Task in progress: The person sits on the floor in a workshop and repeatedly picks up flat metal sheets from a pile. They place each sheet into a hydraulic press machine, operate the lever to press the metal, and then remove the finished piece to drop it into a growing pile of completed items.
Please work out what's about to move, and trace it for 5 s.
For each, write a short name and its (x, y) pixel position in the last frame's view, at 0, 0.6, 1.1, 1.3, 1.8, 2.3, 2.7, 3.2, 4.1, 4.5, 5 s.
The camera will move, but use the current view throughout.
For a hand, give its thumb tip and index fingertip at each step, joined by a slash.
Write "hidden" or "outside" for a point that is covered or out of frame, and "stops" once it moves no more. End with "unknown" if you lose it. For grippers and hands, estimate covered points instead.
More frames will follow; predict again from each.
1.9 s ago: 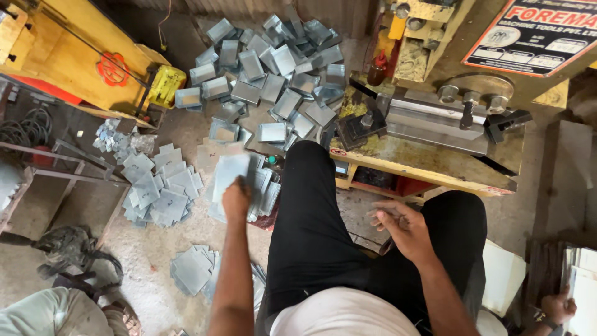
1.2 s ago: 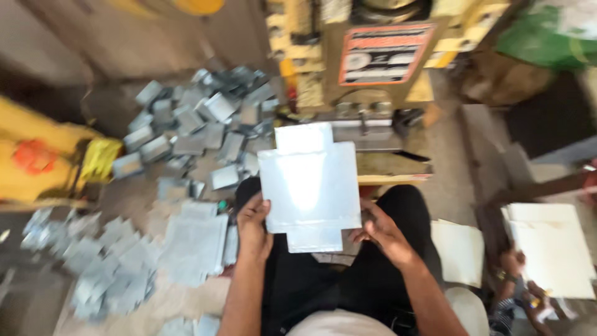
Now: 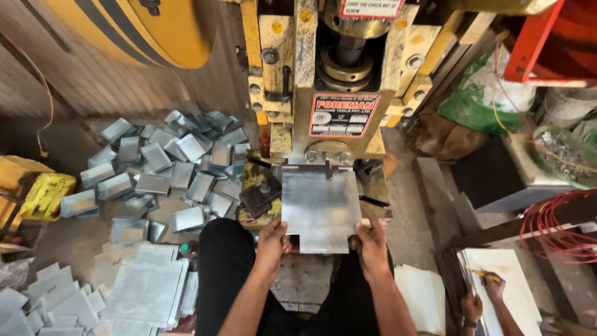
notched metal sheet (first, folded into a box): (320, 202) (320, 199) (323, 187) (333, 204) (321, 208) (319, 210) (322, 202) (324, 199) (352, 200) (321, 195) (320, 193)
left hand: (285, 221)/(292, 218) (271, 213)/(291, 218) (276, 214)/(297, 204) (295, 237)/(314, 220) (297, 218)/(299, 214) (284, 232)/(288, 235) (289, 231)/(293, 222) (285, 223)/(293, 216) (302, 224)/(312, 218) (296, 222)/(295, 213) (300, 242)/(309, 243)
right hand: (355, 224)/(360, 209) (375, 211)/(357, 202) (378, 196)/(364, 189) (349, 248)/(346, 225) (386, 224)/(385, 212) (359, 235)/(355, 224) (361, 231)/(358, 220) (378, 220)/(358, 212) (369, 223)/(369, 206) (332, 226)/(325, 224) (330, 223)/(330, 222)

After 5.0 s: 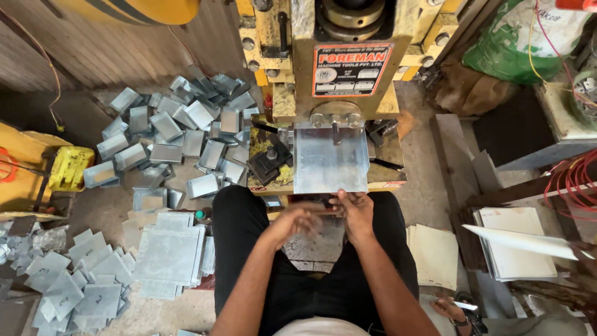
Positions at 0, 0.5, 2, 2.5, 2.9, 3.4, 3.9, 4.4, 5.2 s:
notched metal sheet (first, folded into a box): (330, 161) (332, 154) (332, 150) (335, 150) (342, 184) (244, 174) (174, 141) stops
left hand: (310, 210)/(320, 211) (337, 162)/(340, 177) (299, 180)/(292, 163) (307, 177)/(288, 155) (305, 209)/(305, 204) (245, 209)/(244, 192) (189, 214)/(157, 207) (181, 254)/(139, 247) (185, 263)/(181, 255)
right hand: (341, 191)/(341, 189) (371, 190)/(355, 189) (350, 175)/(367, 156) (350, 174)/(381, 148) (383, 180)/(381, 176) (306, 264)/(312, 199) (293, 247)/(289, 227) (292, 241)/(290, 227) (295, 239)/(291, 229)

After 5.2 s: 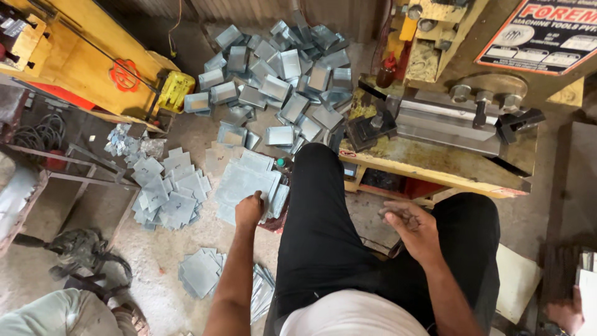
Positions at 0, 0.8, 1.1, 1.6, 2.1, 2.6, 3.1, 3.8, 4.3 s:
notched metal sheet (second): (245, 189) (245, 185) (248, 190) (243, 191) (300, 133) (401, 161) (432, 196) (451, 169) (459, 159)
left hand: (261, 201)/(259, 193) (243, 197)/(211, 185) (239, 198)/(219, 194) (240, 224)/(239, 210) (251, 170)/(256, 152) (365, 198)/(360, 187) (407, 248)/(434, 226) (398, 187)/(402, 183) (401, 175)/(408, 173)
right hand: (389, 216)/(386, 205) (384, 214)/(382, 205) (383, 211)/(381, 201) (392, 211)/(388, 202) (408, 217)/(405, 211) (467, 221)/(435, 207) (458, 244)/(443, 217) (490, 214)/(483, 194) (508, 199)/(508, 178)

